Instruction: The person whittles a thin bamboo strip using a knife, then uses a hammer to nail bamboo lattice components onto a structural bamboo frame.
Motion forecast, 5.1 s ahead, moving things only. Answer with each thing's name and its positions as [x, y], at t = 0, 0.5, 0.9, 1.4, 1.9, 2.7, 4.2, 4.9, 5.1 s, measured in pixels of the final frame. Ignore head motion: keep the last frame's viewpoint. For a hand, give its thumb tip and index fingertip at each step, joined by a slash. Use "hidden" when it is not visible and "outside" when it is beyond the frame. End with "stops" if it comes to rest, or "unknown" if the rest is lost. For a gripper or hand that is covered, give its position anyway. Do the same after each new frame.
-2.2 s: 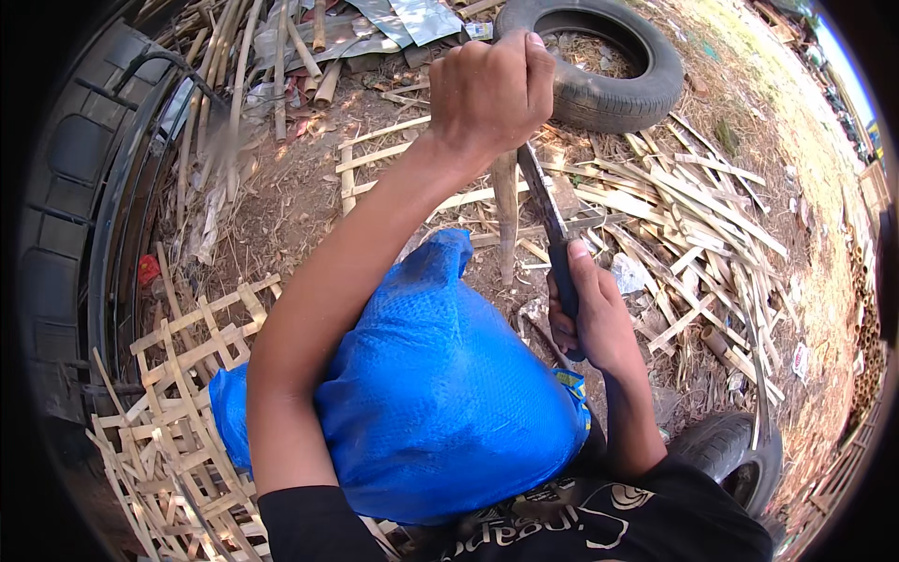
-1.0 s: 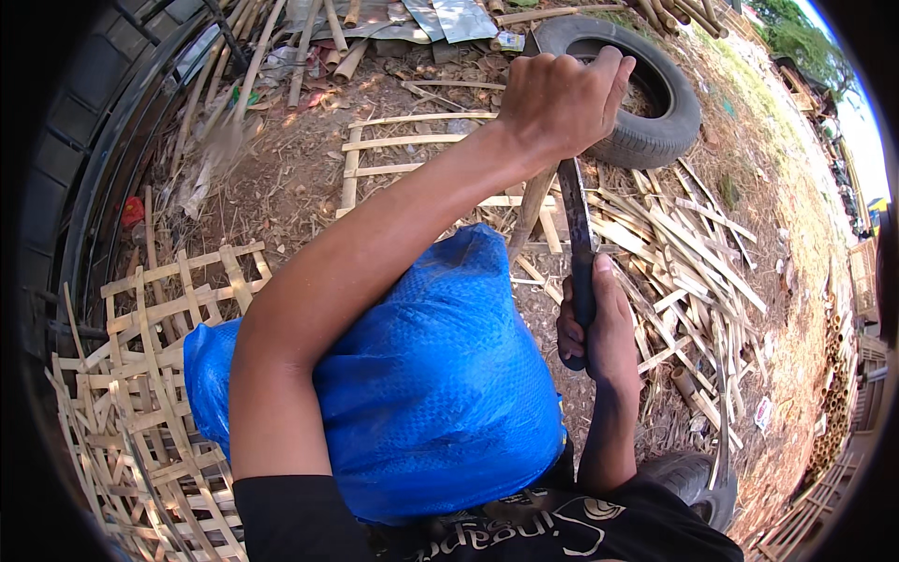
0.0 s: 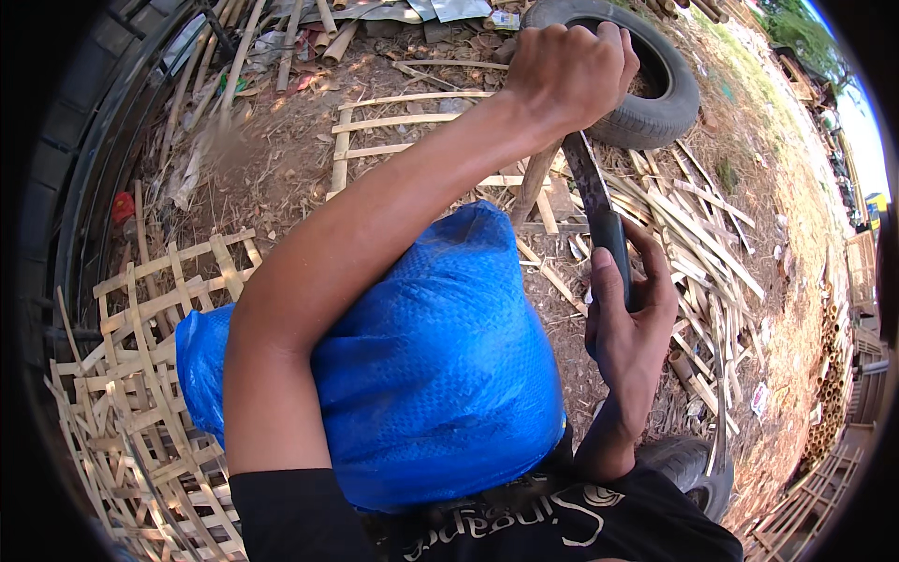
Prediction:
large knife with dark handle: [594, 194] [595, 188] [589, 184] [597, 179] [566, 214] [579, 181] [580, 180] [564, 178] [590, 169]
thin tapered bamboo strip: [539, 166] [538, 167] [535, 165] [539, 160] [537, 155] [531, 145] [527, 141] [517, 138] [516, 135]
left hand: [628, 41]/[601, 59] [621, 38]/[598, 48] [619, 35]/[596, 44] [616, 32]/[597, 48] [611, 28]/[589, 46] [606, 22]/[584, 37] [601, 21]/[575, 40] [581, 9]/[559, 40] [573, 11]/[551, 38]
right hand: [600, 256]/[615, 230] [602, 240]/[619, 209] [594, 244]/[610, 205] [604, 237]/[623, 199] [574, 257]/[586, 228] [586, 234]/[601, 195] [593, 235]/[602, 197] [580, 235]/[587, 196] [599, 233]/[607, 193]

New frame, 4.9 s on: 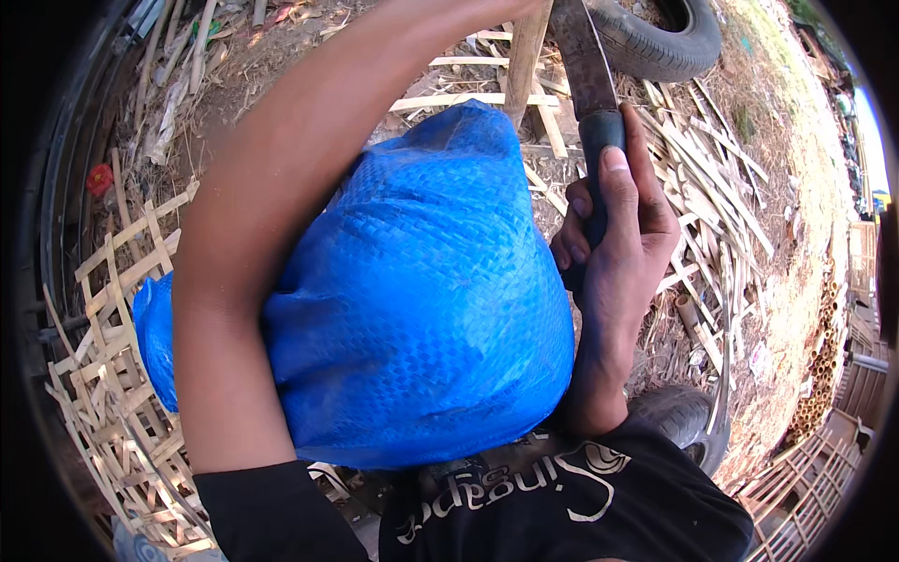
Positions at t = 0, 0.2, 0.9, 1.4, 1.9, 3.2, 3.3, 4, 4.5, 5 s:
large knife with dark handle: [591, 84] [626, 76] [607, 75] [587, 74] [587, 71] [558, 91] [576, 75] [561, 75] [590, 51] [539, 82]
thin tapered bamboo strip: [528, 39] [527, 37] [526, 34] [515, 33] [515, 31] [494, 39] [498, 39] [497, 36] [514, 33] [506, 34]
right hand: [612, 153]/[617, 110] [639, 152]/[644, 108] [630, 146]/[634, 97] [613, 142]/[615, 100] [598, 144]/[612, 96] [572, 152]/[583, 108] [598, 144]/[603, 101] [589, 133]/[593, 95] [600, 113]/[600, 78] [551, 128]/[560, 96]

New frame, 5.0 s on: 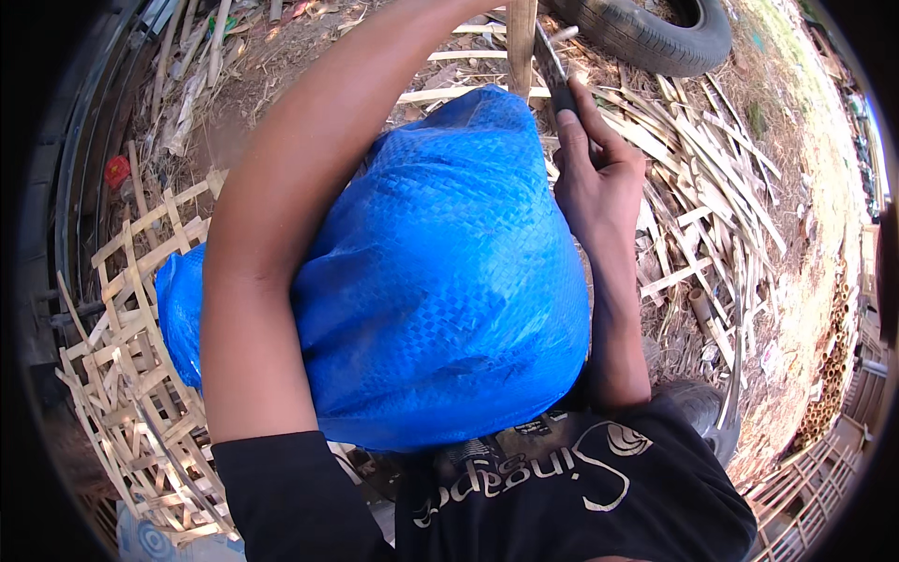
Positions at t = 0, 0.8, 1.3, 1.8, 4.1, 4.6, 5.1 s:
large knife with dark handle: [553, 73] [563, 57] [569, 53] [557, 81] [535, 127] stops
thin tapered bamboo strip: [521, 28] [517, 35] [511, 38] [515, 45] hidden hidden [496, 64]
right hand: [565, 116]/[574, 87] [587, 102]/[590, 72] [594, 101]/[595, 72] [582, 122]/[579, 97] [550, 191]/[545, 166] stops

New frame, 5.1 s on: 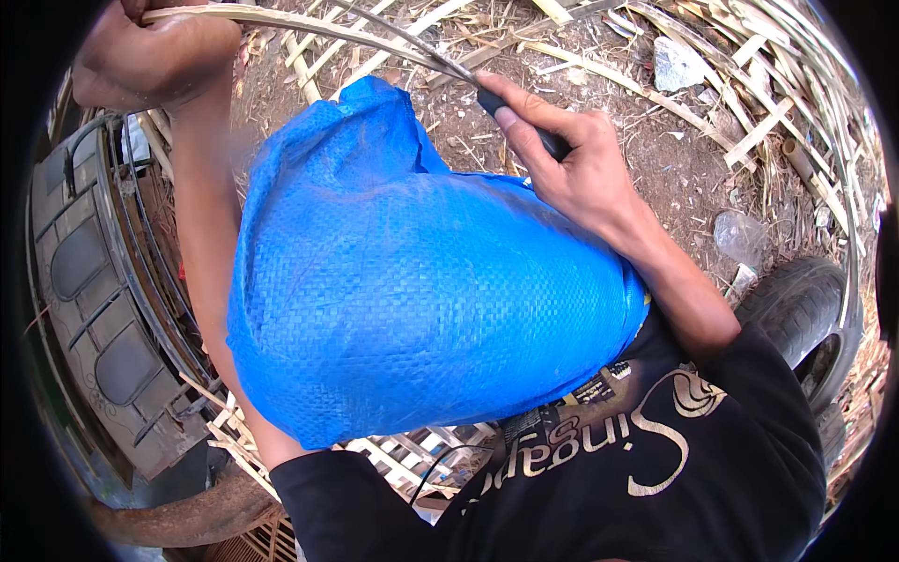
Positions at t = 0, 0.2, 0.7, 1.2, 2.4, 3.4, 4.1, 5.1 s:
large knife with dark handle: [433, 52] [422, 43] [413, 58] [398, 113] [445, 133] [469, 111] [518, 115] [539, 134]
thin tapered bamboo strip: [337, 30] [335, 25] [331, 60] [358, 111] [391, 133] [373, 111] [365, 105] [372, 89]
right hand: [502, 110]/[481, 78] [502, 117]/[479, 83] [516, 144]/[485, 100] [537, 214]/[490, 153] [533, 219]/[505, 164] [539, 206]/[509, 151] [584, 191]/[568, 161] [595, 198]/[584, 165]

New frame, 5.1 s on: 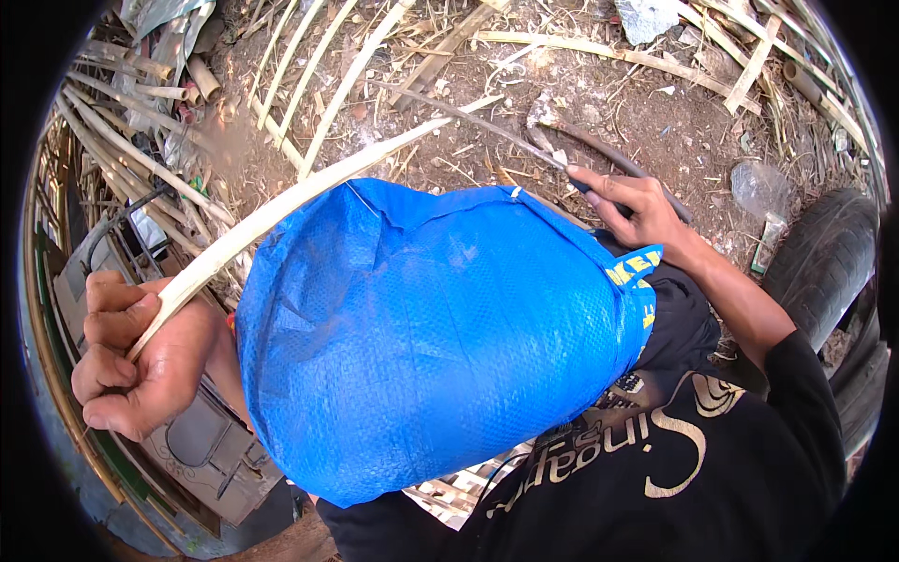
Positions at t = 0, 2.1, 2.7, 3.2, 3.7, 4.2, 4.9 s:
large knife with dark handle: [513, 139] [623, 127] [322, 20] [332, 183] [275, 270] [316, 286] [346, 319]
thin tapered bamboo strip: [302, 192] [248, 177] [239, 162] [201, 215] [176, 278] [198, 331] [250, 410]
left hand: [85, 410]/[122, 354] [40, 260]/[57, 247] unknown
right hand: [591, 193]/[570, 161] [669, 194]/[694, 176] [525, 163]/[533, 224] [464, 293]/[518, 288] [437, 392]/[499, 386] [463, 374]/[518, 366] [475, 381]/[538, 349]

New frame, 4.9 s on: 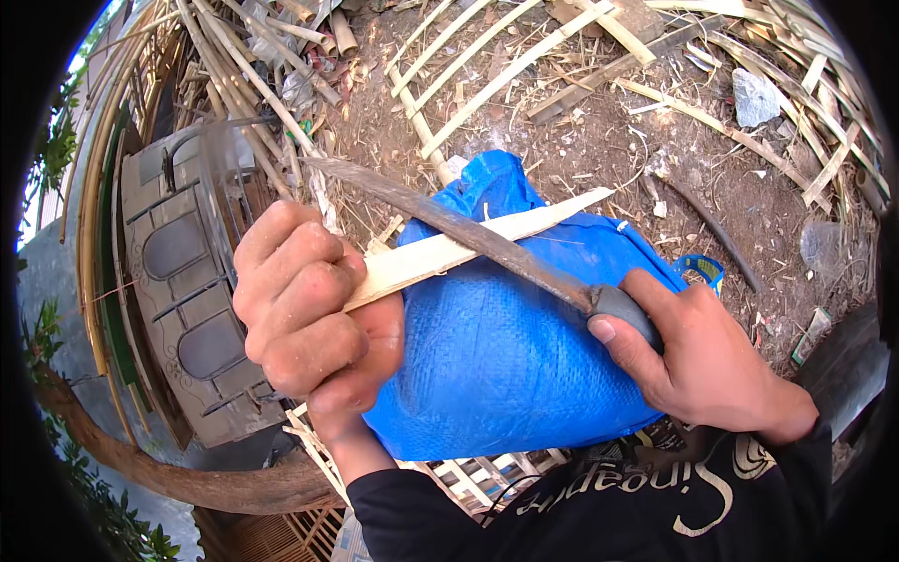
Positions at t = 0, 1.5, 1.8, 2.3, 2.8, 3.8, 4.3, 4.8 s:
large knife with dark handle: [499, 249] [561, 260] [654, 168] [723, 112] [626, 127] [650, 142] [690, 177] [697, 195]
thin tapered bamboo strip: [449, 249] [504, 217] [455, 165] [546, 64] [547, 67] [523, 75] [521, 76] [516, 85]
left hand: [342, 429]/[348, 314] [383, 383]/[346, 256] [311, 92]/[289, 114] outside outside outside [344, 12]/[354, 20] [327, 41]/[331, 43]
right hand: [596, 328]/[640, 327] [658, 355]/[673, 346] [716, 252]/[723, 289] [766, 202]/[753, 249] [686, 242]/[689, 260] [695, 220]/[699, 244] [712, 227]/[716, 247] [725, 242]/[724, 262]

